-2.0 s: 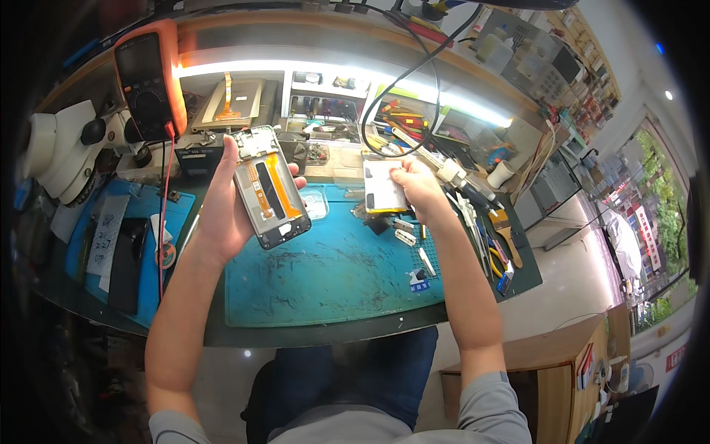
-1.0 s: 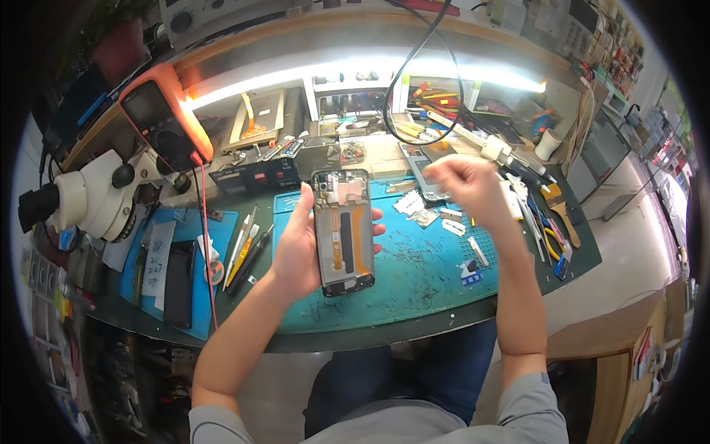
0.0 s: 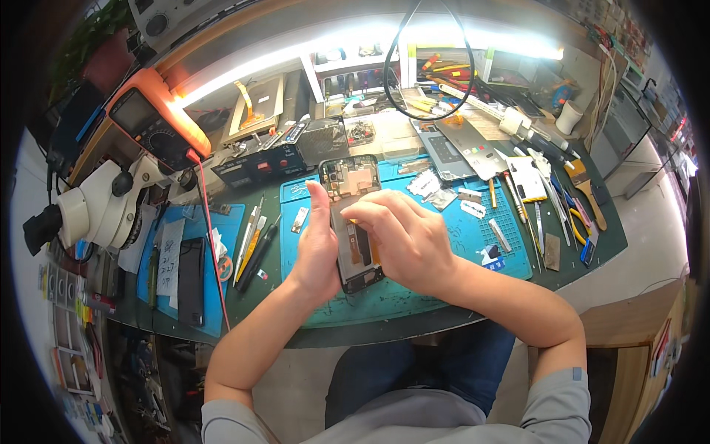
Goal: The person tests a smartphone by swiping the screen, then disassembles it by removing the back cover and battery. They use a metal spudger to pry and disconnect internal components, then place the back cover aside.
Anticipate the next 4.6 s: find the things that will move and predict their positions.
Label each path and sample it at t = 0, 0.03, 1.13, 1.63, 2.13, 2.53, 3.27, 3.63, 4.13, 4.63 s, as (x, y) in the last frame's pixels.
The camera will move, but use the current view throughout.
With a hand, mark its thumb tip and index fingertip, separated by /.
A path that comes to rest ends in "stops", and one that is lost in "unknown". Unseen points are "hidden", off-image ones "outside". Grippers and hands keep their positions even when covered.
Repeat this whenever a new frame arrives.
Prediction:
opened smartphone: (353, 222) (352, 222) (340, 210) (325, 207) (394, 235) (398, 234) (421, 246) (428, 247) stops
flat metal spudger: (539, 226) (539, 226) (539, 226) (539, 226) (539, 226) (536, 241) (493, 323) (452, 316) stops
left hand: (308, 183)/(373, 187) (308, 183)/(372, 186) (288, 175)/(364, 180) (309, 186)/(343, 177) (392, 245)/(394, 210) (397, 277)/(396, 214) (406, 296)/(407, 227) (406, 301)/(415, 228) stops
right hand: (371, 231)/(355, 210) (371, 231)/(355, 211) (363, 238)/(356, 228) (355, 272)/(350, 256) (551, 210)/(555, 200) (541, 214)/(540, 206) (466, 313)/(469, 291) (434, 316)/(430, 297) stops

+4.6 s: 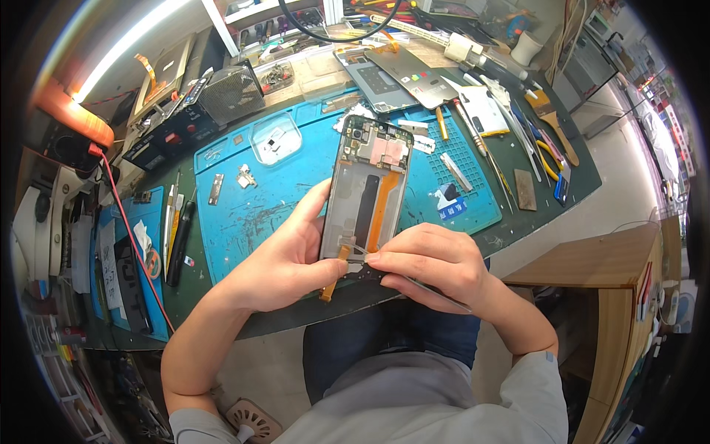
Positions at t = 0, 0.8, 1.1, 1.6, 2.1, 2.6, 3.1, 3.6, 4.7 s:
opened smartphone: (366, 196) (366, 197) (366, 197) (365, 198) (335, 177) (255, 165) (241, 193) (248, 178) (272, 185)
flat metal spudger: (410, 277) (418, 276) (422, 276) (444, 288) (510, 162) hidden hidden hidden (515, 171)
left hand: (350, 267)/(345, 176) (347, 267)/(344, 177) (348, 267)/(343, 176) (345, 266)/(342, 176) (304, 180)/(337, 151) (211, 151)/(280, 133) (200, 153)/(211, 117) (214, 138)/(207, 136) (233, 158)/(229, 133)
right hand: (388, 278)/(376, 258) (393, 275)/(379, 256) (399, 276)/(383, 256) (415, 276)/(404, 258) (492, 146)/(485, 119) (462, 151)/(468, 149) (436, 158)/(452, 152) (418, 150)/(433, 138) (419, 145)/(432, 128)

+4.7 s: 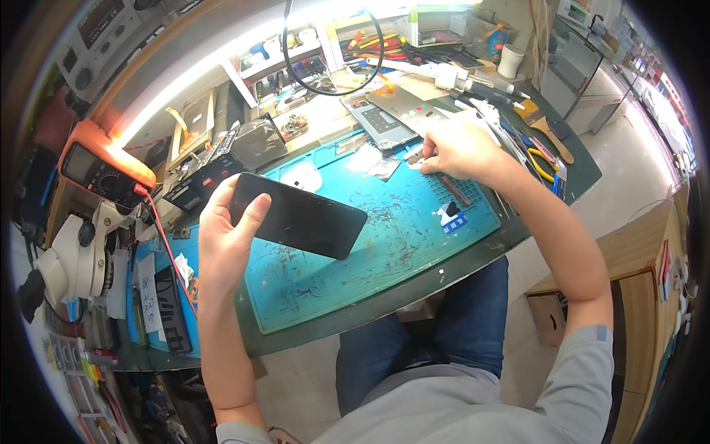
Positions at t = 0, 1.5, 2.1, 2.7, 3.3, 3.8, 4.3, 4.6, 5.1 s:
opened smartphone: (300, 218) (287, 234) (286, 234) (286, 233) (290, 232) (330, 237) stops
double-edge razor blade: (419, 164) (320, 190) (319, 191) (312, 193) (332, 203) (349, 212) (339, 219) (332, 220) (319, 223)
translucent squeeze bottle: hidden hidden hidden hidden hidden outside outside outside (438, 179)
left hand: (267, 197)/(260, 177) (259, 226)/(243, 209) (259, 227)/(242, 209) (259, 228)/(242, 209) (256, 220)/(247, 202) (291, 223)/(292, 204) (298, 222)/(298, 203) (306, 228)/(299, 203) (306, 226)/(301, 205)
right hand: (421, 172)/(431, 155) (342, 214)/(340, 205) (342, 214)/(340, 205) (328, 214)/(331, 205) (319, 216)/(323, 196) (471, 98)/(445, 77) outside outside (445, 184)/(444, 139)

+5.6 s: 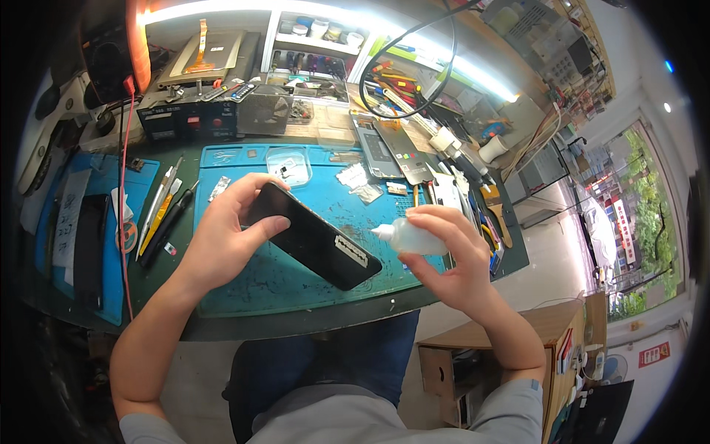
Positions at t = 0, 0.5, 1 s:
translucent squeeze bottle: (415, 236) (402, 244) (435, 239)
right hand: (405, 253)/(413, 217) (397, 263)/(398, 227) (427, 254)/(435, 211)

